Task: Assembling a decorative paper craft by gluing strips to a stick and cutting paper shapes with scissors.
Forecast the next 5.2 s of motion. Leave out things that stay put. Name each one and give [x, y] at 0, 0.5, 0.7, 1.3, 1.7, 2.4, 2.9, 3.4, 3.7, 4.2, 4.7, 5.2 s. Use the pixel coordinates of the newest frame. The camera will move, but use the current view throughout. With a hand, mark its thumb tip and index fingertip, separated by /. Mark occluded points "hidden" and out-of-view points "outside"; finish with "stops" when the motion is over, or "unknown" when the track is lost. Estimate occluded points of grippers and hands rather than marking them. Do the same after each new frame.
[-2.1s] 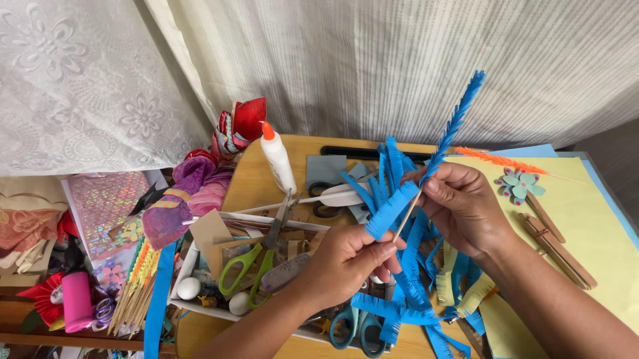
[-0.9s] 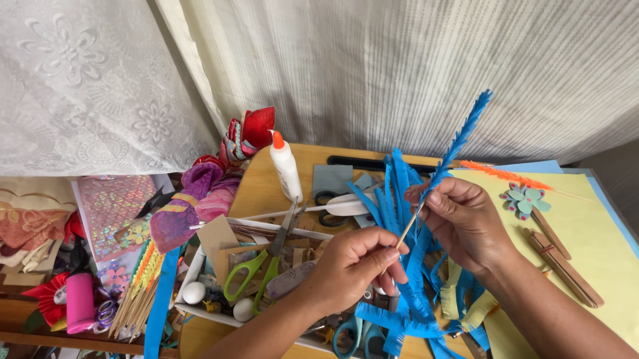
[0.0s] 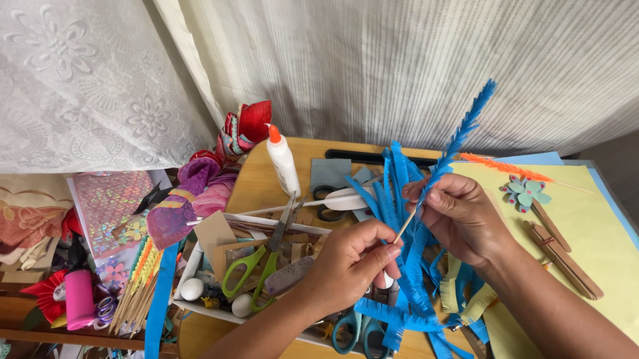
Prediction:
wooden stick wrapped in blue fringed paper: [445, 162] [448, 163] [449, 164] [444, 161] [447, 160] [447, 157] [447, 156] [452, 155] [453, 155] [438, 156] [435, 158] [428, 161]
left hand: [397, 249]/[398, 252] [399, 250]/[404, 254] [399, 251]/[405, 256] [394, 243]/[393, 251] [394, 241]/[397, 252] [390, 237]/[396, 245] [388, 237]/[393, 233] [390, 239]/[390, 245] [392, 240]/[395, 250] [389, 239]/[390, 245] [391, 246]/[396, 249] [394, 245]/[394, 251]
right hand: [431, 197]/[429, 194] [432, 197]/[428, 189] [433, 199]/[425, 195] [426, 195]/[426, 193] [428, 198]/[425, 190] [427, 192]/[426, 189] [427, 188]/[424, 185] [429, 193]/[428, 190] [429, 195]/[426, 191] [422, 188]/[421, 189] [421, 196]/[421, 197] [415, 196]/[417, 196]

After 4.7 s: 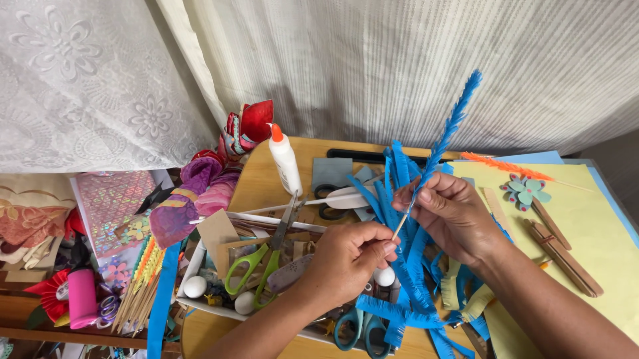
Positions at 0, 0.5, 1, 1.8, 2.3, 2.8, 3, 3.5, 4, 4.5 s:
left hand: [391, 244]/[397, 247] [395, 244]/[394, 249] [392, 244]/[400, 249] [391, 239]/[393, 231] [390, 241]/[396, 237] [390, 242]/[399, 235] [391, 243]/[402, 241] [394, 243]/[393, 243] [394, 246]/[400, 243] [393, 245]/[402, 247]
right hand: [422, 194]/[422, 195] [416, 195]/[418, 195] [421, 205]/[408, 201] [418, 199]/[417, 193] [419, 201]/[415, 196] [417, 207]/[410, 201] [418, 205]/[410, 204] [411, 203]/[409, 199] [415, 206]/[409, 207] [413, 208]/[403, 205]

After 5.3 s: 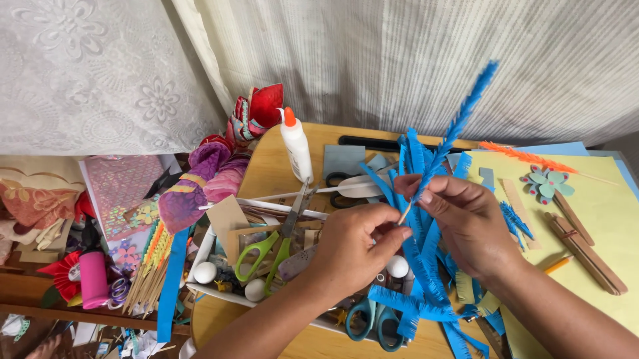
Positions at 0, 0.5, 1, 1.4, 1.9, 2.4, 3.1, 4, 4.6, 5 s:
wooden stick wrapped in blue fringed paper: [445, 146] [447, 145] [440, 147] [427, 161] [416, 172] [414, 174] [419, 166] stops
white glue bottle with orange tip: [302, 150] [302, 150] [302, 150] [302, 150] [302, 150] [296, 152] [293, 110] [293, 127] [310, 146] [327, 143]
left hand: [409, 231]/[403, 232] [412, 232]/[408, 240] [409, 234]/[399, 241] [399, 211]/[387, 215] [372, 191]/[370, 185] [309, 174]/[290, 115] [317, 123]/[303, 109] [283, 134]/[265, 117] [296, 130]/[301, 130] [331, 150]/[312, 125]
right hand: [422, 198]/[419, 198] [423, 198]/[427, 192] [421, 199]/[418, 195] [413, 200]/[411, 202] [412, 198]/[410, 197] [413, 191]/[411, 191] [417, 187]/[415, 186] [417, 185]/[416, 183] [415, 189]/[413, 186] [413, 190]/[410, 188]

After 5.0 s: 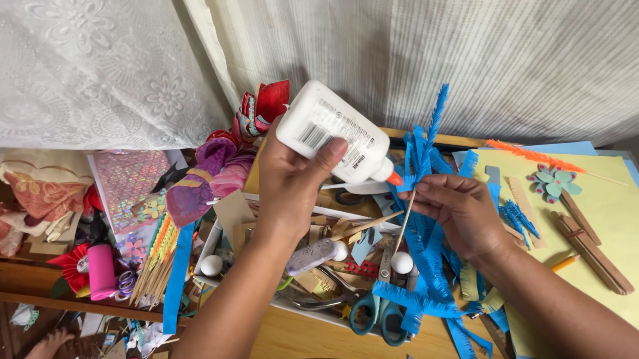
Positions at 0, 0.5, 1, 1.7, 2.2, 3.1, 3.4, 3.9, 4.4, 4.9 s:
wooden stick wrapped in blue fringed paper: [422, 163] [423, 164] [424, 164] [424, 167] [426, 167] [430, 164] [430, 163] [428, 163] [430, 162] [449, 150]
white glue bottle with orange tip: [336, 136] [349, 144] [348, 143] [350, 145] [349, 145] [320, 127] [312, 109] [314, 126] [311, 125] [314, 135]
left hand: [339, 144]/[320, 119] [355, 154]/[333, 128] [353, 151]/[333, 127] [358, 154]/[335, 127] [358, 154]/[336, 127] [332, 139]/[300, 111] [338, 119]/[351, 116] [321, 150]/[326, 144] [315, 154]/[325, 145] [401, 207]/[393, 203]
right hand: [420, 185]/[417, 183] [419, 189]/[416, 188] [421, 189]/[418, 188] [423, 188]/[419, 187] [425, 188]/[420, 186] [431, 183]/[425, 180] [430, 184]/[423, 182] [429, 182]/[424, 179] [430, 181]/[426, 179] [440, 171]/[438, 172]

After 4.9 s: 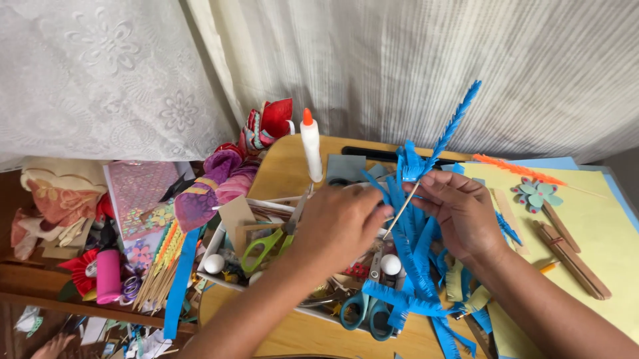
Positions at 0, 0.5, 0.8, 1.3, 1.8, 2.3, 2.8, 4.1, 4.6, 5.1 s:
wooden stick wrapped in blue fringed paper: [433, 160] [441, 154] [447, 150] [449, 147] [444, 147] [445, 149] [441, 151] stops
left hand: [388, 209]/[382, 206] [401, 223]/[392, 222] [395, 225]/[391, 224] [395, 226]/[394, 229] [395, 226]/[396, 229] [397, 225]/[398, 217] [401, 231]/[394, 231] [400, 230]/[403, 229] [400, 232]/[403, 234] [400, 235]/[406, 238]
right hand: [425, 178]/[425, 180] [426, 192]/[421, 193] [425, 203]/[420, 197] [423, 201]/[418, 202] [421, 203]/[416, 198] [427, 195]/[422, 191] [424, 195]/[420, 192] [424, 199]/[421, 197] [422, 202]/[419, 196] [421, 205]/[418, 201]

